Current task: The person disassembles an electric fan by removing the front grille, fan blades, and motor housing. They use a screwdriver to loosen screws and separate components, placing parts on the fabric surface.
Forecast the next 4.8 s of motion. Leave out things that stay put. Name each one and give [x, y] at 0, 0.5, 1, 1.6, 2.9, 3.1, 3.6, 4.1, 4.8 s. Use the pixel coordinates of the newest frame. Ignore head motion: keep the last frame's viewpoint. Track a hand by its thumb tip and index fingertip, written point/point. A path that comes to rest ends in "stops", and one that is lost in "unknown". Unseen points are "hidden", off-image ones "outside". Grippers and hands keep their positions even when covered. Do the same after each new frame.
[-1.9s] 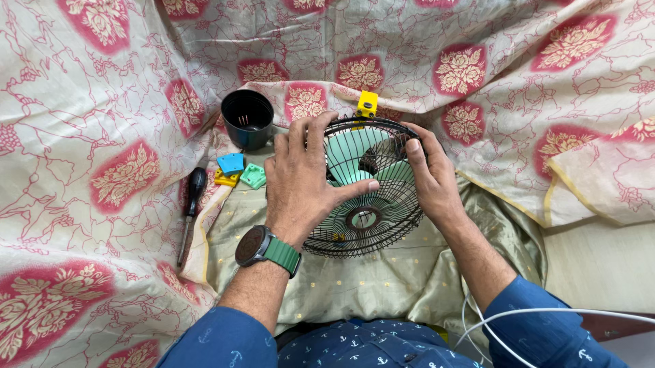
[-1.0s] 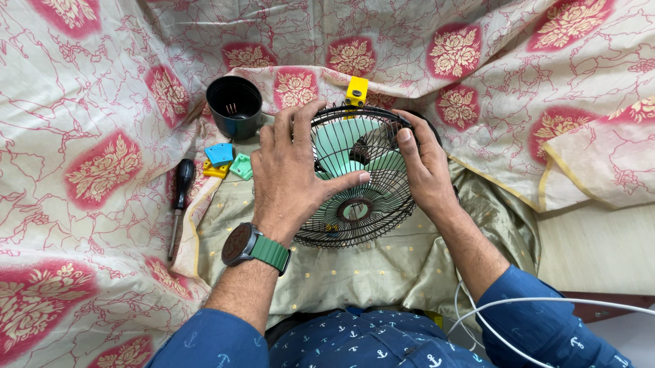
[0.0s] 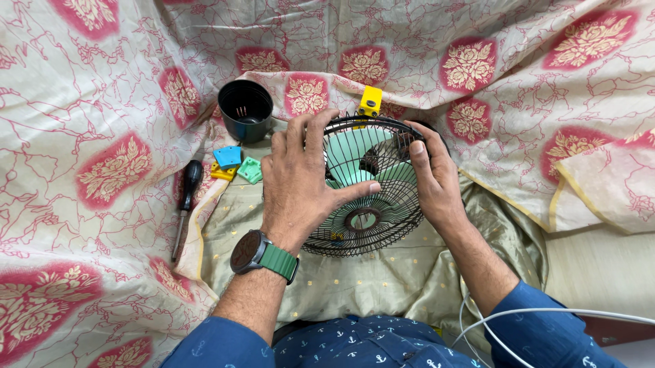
right hand: [415, 143]/[408, 125] [415, 141]/[407, 124] [414, 142]/[408, 122] [452, 204]/[442, 190] [499, 357]/[494, 337] [479, 326]/[443, 304] outside/[640, 9] outside [459, 114]/[469, 83]

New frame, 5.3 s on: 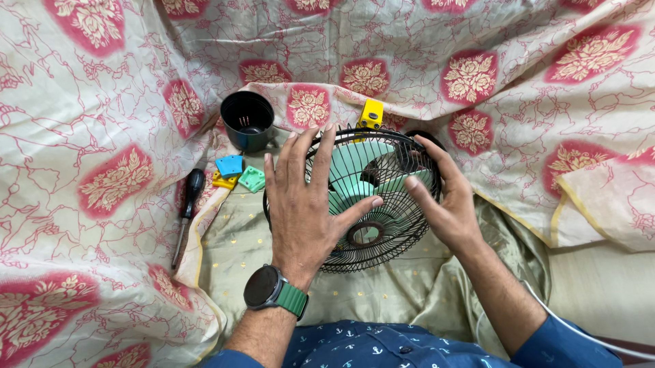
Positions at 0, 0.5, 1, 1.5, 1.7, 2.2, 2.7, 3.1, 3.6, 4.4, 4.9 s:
left hand: [385, 205]/[327, 124] [395, 178]/[329, 111] [397, 171]/[341, 117] [391, 176]/[333, 121] [400, 176]/[345, 122] [397, 174]/[342, 122] [397, 175]/[341, 121] [387, 179]/[330, 107] [311, 190]/[250, 190] [320, 188]/[260, 189] [336, 180]/[267, 159]
right hand: [409, 177]/[419, 139] [425, 137]/[409, 135] [406, 103]/[395, 128] [461, 76]/[448, 119] [435, 79]/[421, 119] [414, 132]/[413, 124] [438, 136]/[440, 123] [441, 137]/[429, 135] [424, 163]/[406, 165] [434, 159]/[419, 145] [455, 150]/[436, 136]

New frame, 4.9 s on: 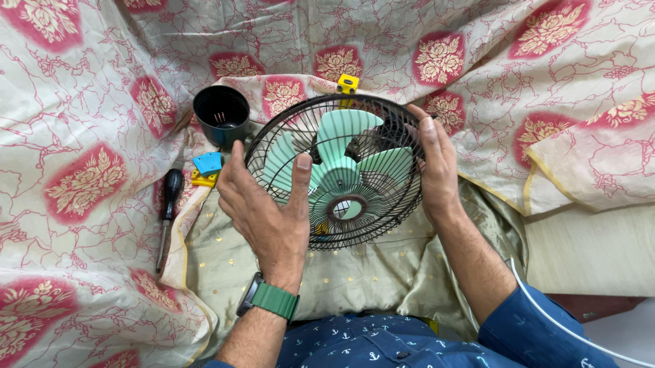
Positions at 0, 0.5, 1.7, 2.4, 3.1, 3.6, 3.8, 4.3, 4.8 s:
black wire front grille: [337, 176] [364, 176] [374, 157] [373, 167] [373, 165] [419, 162] [439, 158] [498, 181] [477, 169]
left hand: [310, 163]/[237, 147] [350, 162]/[297, 136] [290, 185]/[303, 182] [295, 173]/[306, 173] [298, 169]/[305, 165] [279, 159]/[281, 159] [288, 160]/[285, 161] [267, 139]/[268, 133] [257, 137]/[267, 136]
right hand: [429, 123]/[410, 110] [457, 119]/[433, 126] [447, 155]/[421, 155] [430, 174]/[403, 172] [436, 174]/[405, 169] [449, 181]/[423, 176] [455, 193]/[425, 182] [535, 200]/[523, 207] [536, 206]/[511, 189]

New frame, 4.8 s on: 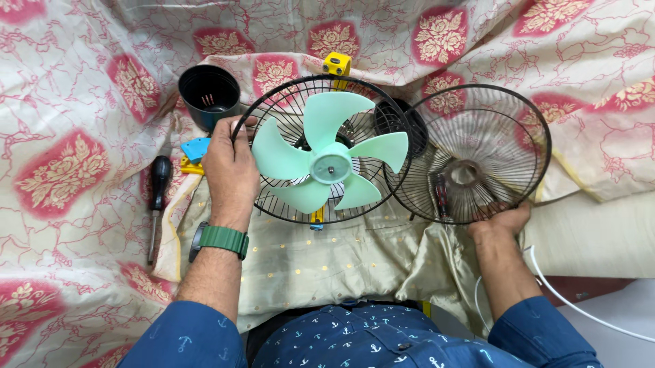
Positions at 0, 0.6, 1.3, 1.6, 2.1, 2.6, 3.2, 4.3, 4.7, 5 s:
black wire front grille: [469, 154] [432, 96] [401, 144] [398, 144] [379, 148] stops
fan body with rear grille: [324, 147] [323, 149] [320, 149] [321, 151] [318, 149] [310, 142] [316, 130] [270, 138] [286, 135] [293, 148]
left hand: [239, 124]/[250, 122] [249, 138]/[246, 129] [244, 141]/[240, 132] [247, 144]/[245, 136] [235, 149]/[256, 147] [211, 136]/[259, 148] [215, 111]/[264, 130] [161, 152]/[213, 147] [182, 137]/[234, 142] [195, 164]/[246, 163]
right hand: [527, 191]/[502, 173] [458, 132]/[477, 127] [387, 181]/[391, 171] [388, 196]/[388, 184] [424, 130]/[390, 138] [415, 115]/[365, 128] [422, 97]/[372, 116] [388, 104]/[338, 119] [401, 92]/[348, 115] [401, 110]/[361, 127]

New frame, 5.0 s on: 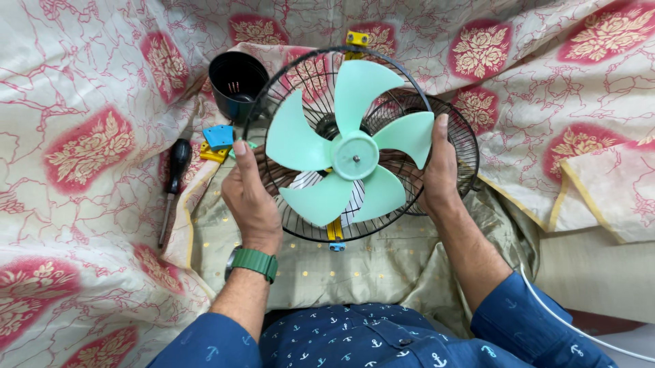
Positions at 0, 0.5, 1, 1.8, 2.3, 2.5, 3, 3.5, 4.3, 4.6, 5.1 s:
mint green fan blade: [355, 156] [355, 156] [355, 156] [352, 168] [363, 142] [364, 141] stops
fan body with rear grille: [342, 142] [348, 139] [353, 141] [352, 145] [352, 145] [352, 145] [352, 145] [363, 137] [359, 135] stops
left hand: [238, 146]/[283, 152] [238, 144]/[283, 141] [249, 135]/[282, 136] [262, 150]/[238, 132] [356, 157]/[323, 137] [364, 152]/[327, 140] [369, 149]/[335, 133] [285, 94]/[281, 80] [282, 89]/[278, 84] [280, 87]/[274, 89] [290, 88]/[274, 72]
right hand: [445, 117]/[398, 130] [461, 124]/[411, 133] [469, 134]/[442, 123] [364, 156]/[375, 141] [389, 132]/[395, 135] [394, 132]/[391, 127] [377, 143]/[392, 129] [389, 145]/[403, 137] [395, 138]/[416, 99] [401, 145]/[414, 143] [375, 146]/[398, 144]

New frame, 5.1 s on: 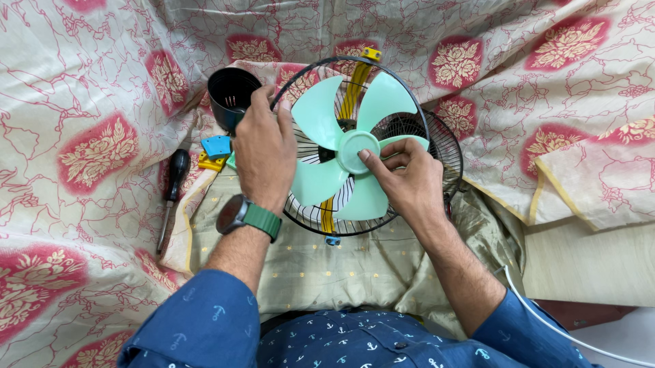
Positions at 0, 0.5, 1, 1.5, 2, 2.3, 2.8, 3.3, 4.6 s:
mint green fan blade: [358, 152] [361, 152] [356, 153] [352, 154] [358, 152] [366, 155] [471, 129] [454, 152] [404, 163]
left hand: [284, 102]/[269, 88] [342, 152]/[323, 147] [352, 159]/[321, 147] [358, 184]/[315, 145] [367, 180]/[321, 142] [372, 168]/[330, 152] [354, 135]/[340, 140] [349, 174]/[342, 138] [294, 165]/[285, 126]
right hand: [364, 154]/[385, 153] [365, 154]/[380, 132] [361, 159]/[376, 144] [355, 161]/[371, 147] [360, 160]/[375, 145] [373, 156]/[385, 145] [482, 131]/[474, 124] [459, 169]/[464, 166] [400, 152]/[400, 145]

